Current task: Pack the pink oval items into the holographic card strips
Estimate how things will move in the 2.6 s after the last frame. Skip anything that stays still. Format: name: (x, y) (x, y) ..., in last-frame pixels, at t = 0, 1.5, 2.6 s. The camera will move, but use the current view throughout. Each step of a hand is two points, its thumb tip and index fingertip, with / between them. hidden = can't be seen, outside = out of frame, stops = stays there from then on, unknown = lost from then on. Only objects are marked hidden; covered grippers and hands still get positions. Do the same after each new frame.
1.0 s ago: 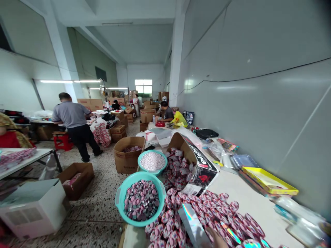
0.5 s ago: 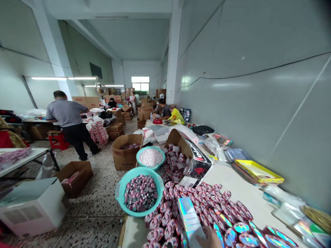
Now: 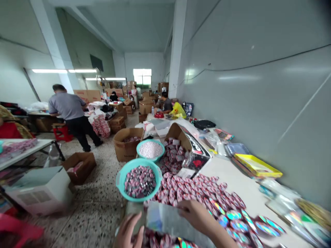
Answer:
holographic sticker sheet: (173, 222) (182, 247) (178, 244)
right hand: (181, 212)/(180, 215) (155, 232)/(148, 228) (156, 241)/(149, 239)

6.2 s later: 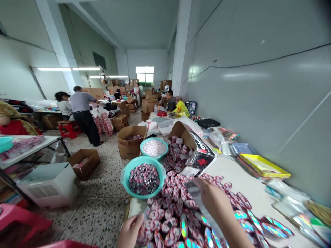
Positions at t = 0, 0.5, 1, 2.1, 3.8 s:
holographic sticker sheet: (203, 205) (193, 197) stops
small holographic strip: hidden (164, 227) (163, 238) (171, 228) (173, 234)
left hand: (144, 213)/(145, 225) (156, 229)/(153, 245) (162, 244)/outside (166, 240)/(166, 237) (167, 234)/(166, 240)
right hand: (205, 187)/(194, 178) (171, 239)/(171, 209) (166, 235)/(166, 239) (178, 230)/(174, 231) (178, 230)/(177, 229)

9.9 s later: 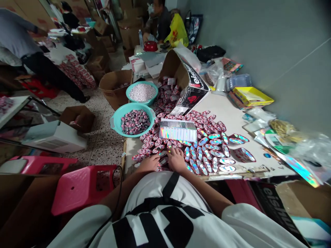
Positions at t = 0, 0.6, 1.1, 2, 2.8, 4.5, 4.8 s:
handful of pink and black pieces: hidden hidden hidden hidden (132, 123) (157, 146) (157, 146)
left hand: (157, 162)/(161, 159) (158, 164)/(159, 163) (150, 164)/(153, 161) (139, 133)/(139, 131) (138, 126)/(138, 125) (156, 149)/(155, 149) (154, 150)/(155, 148)
right hand: (169, 157)/(165, 152) (169, 157)/(166, 158) (176, 135)/(177, 124) (190, 144)/(190, 138) (197, 153)/(195, 149) (161, 149)/(159, 148) (161, 148)/(160, 148)

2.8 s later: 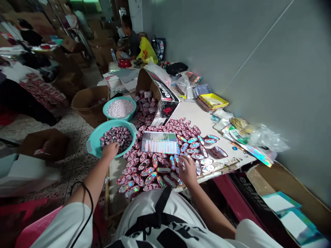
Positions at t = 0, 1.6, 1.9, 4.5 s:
holographic sticker sheet: (160, 143) (160, 143) (160, 143) (141, 155)
handful of pink and black pieces: (113, 143) (143, 162) (143, 162) hidden
left hand: (120, 144)/(120, 144) (142, 166)/(141, 166) (140, 167)/(141, 165) (114, 177)/(106, 169)
right hand: (180, 162)/(178, 159) (147, 164)/(145, 164) (147, 164)/(146, 164) (146, 149)/(144, 152)

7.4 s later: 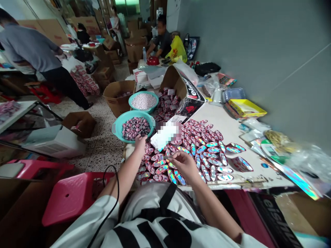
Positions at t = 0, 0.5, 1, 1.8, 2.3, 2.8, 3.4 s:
small holographic strip: (169, 159) (155, 165) (152, 157) (153, 166) stops
right hand: (168, 158)/(173, 160) (155, 163)/(160, 165) (153, 158)/(155, 162) (156, 168)/(155, 170) (156, 169)/(157, 168) (157, 170)/(156, 169) (156, 168)/(161, 169)

